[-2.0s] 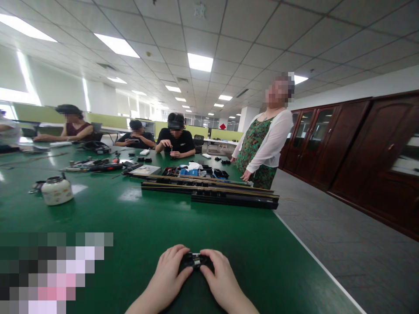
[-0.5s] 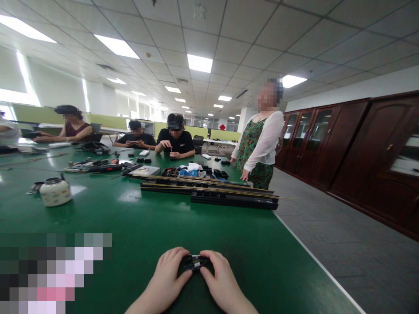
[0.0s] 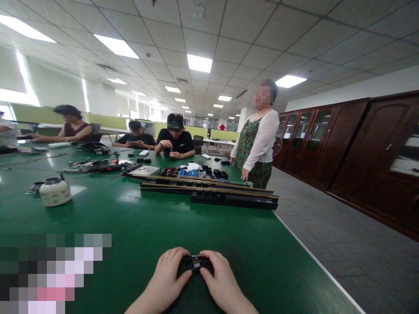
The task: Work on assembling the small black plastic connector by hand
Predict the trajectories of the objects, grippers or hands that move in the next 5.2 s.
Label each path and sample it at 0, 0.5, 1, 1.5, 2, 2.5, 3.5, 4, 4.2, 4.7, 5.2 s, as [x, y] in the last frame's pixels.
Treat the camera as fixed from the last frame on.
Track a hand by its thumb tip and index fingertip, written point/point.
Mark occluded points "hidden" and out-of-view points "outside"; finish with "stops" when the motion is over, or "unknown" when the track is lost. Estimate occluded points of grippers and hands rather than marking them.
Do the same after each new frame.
small gray connector insert: [196, 263] [196, 262] [196, 262] [196, 263] [195, 264] [197, 267] [200, 259] [211, 245] [215, 242] stops
right hand: [206, 270]/[200, 256] [206, 270]/[200, 256] [205, 271]/[200, 255] [205, 270]/[200, 256] [203, 275]/[198, 256] [200, 275]/[195, 265] [203, 266]/[200, 257] [211, 248]/[213, 243] [217, 244]/[216, 241] [221, 242]/[219, 237] [222, 241]/[219, 238]

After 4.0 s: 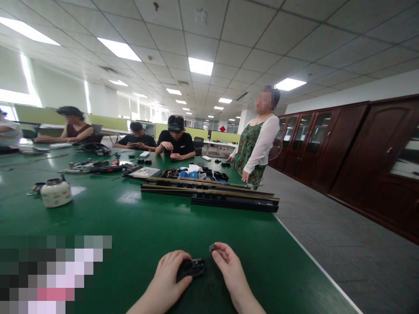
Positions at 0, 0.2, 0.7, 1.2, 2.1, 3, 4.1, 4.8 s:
small gray connector insert: [212, 248] [216, 245] [218, 244] [219, 245] [218, 245] [198, 267] [195, 265] [196, 264]
right hand: [212, 250]/[213, 246] [218, 247]/[217, 243] [221, 245]/[220, 240] [222, 244]/[220, 241] [222, 245]/[219, 241] [199, 276]/[195, 266] [204, 274]/[199, 259] [205, 269]/[200, 258]

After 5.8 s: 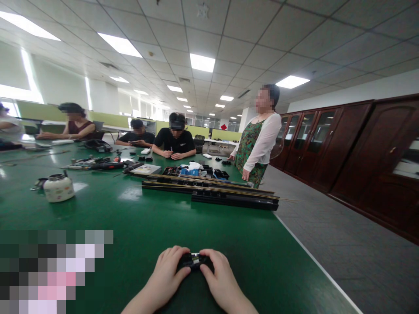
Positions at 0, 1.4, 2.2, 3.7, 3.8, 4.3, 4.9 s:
small gray connector insert: [196, 259] [202, 256] [214, 242] [196, 265] [196, 265] [196, 266] [195, 262]
right hand: [205, 266]/[199, 255] [204, 259]/[204, 251] [215, 244]/[215, 238] [196, 273]/[193, 263] [196, 274]/[193, 263] [197, 275]/[195, 263] [200, 275]/[196, 260]

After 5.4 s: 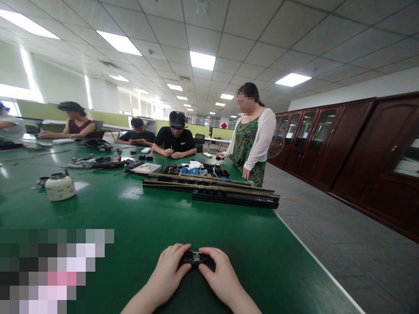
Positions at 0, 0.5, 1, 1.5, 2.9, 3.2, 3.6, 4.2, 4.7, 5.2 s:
left hand: [187, 264]/[192, 248] [189, 264]/[192, 248] [193, 268]/[194, 256] [190, 266]/[192, 255] [189, 261]/[192, 256] [190, 263]/[192, 256] [190, 262]/[193, 255] [187, 267]/[192, 252] [187, 272]/[192, 250] [188, 269]/[192, 254]
right hand: [203, 266]/[199, 252] [205, 262]/[204, 247] [205, 262]/[205, 249] [204, 263]/[203, 251] [203, 259]/[203, 251] [203, 260]/[203, 251] [204, 261]/[202, 252] [205, 267]/[202, 250] [199, 273]/[195, 260] [199, 271]/[196, 261]

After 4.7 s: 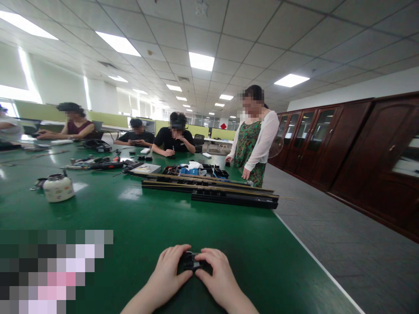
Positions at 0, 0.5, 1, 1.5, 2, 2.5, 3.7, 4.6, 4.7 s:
small gray connector insert: [196, 263] [197, 263] [205, 249] [213, 241] [217, 239] [218, 238] [196, 264] [195, 259] [196, 259]
right hand: [198, 274]/[194, 260] [199, 271]/[195, 261] [205, 254]/[206, 246] [214, 243]/[214, 239] [219, 239]/[219, 236] [220, 239]/[221, 235] [197, 270]/[192, 261] [201, 270]/[197, 252] [201, 270]/[197, 252]

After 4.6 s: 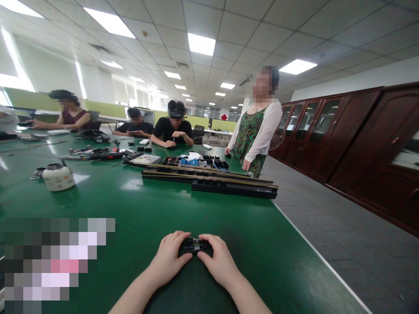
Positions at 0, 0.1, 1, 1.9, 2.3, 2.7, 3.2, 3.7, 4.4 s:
small gray connector insert: [196, 244] [197, 244] [197, 245] [197, 246] [198, 244] [208, 232] [215, 226] [216, 226] [213, 227]
right hand: [201, 254]/[198, 238] [202, 254]/[198, 238] [202, 255]/[198, 238] [200, 256]/[196, 244] [201, 251]/[199, 242] [207, 237]/[208, 231] [216, 229]/[218, 222] [219, 228]/[218, 221] [214, 229]/[214, 224]

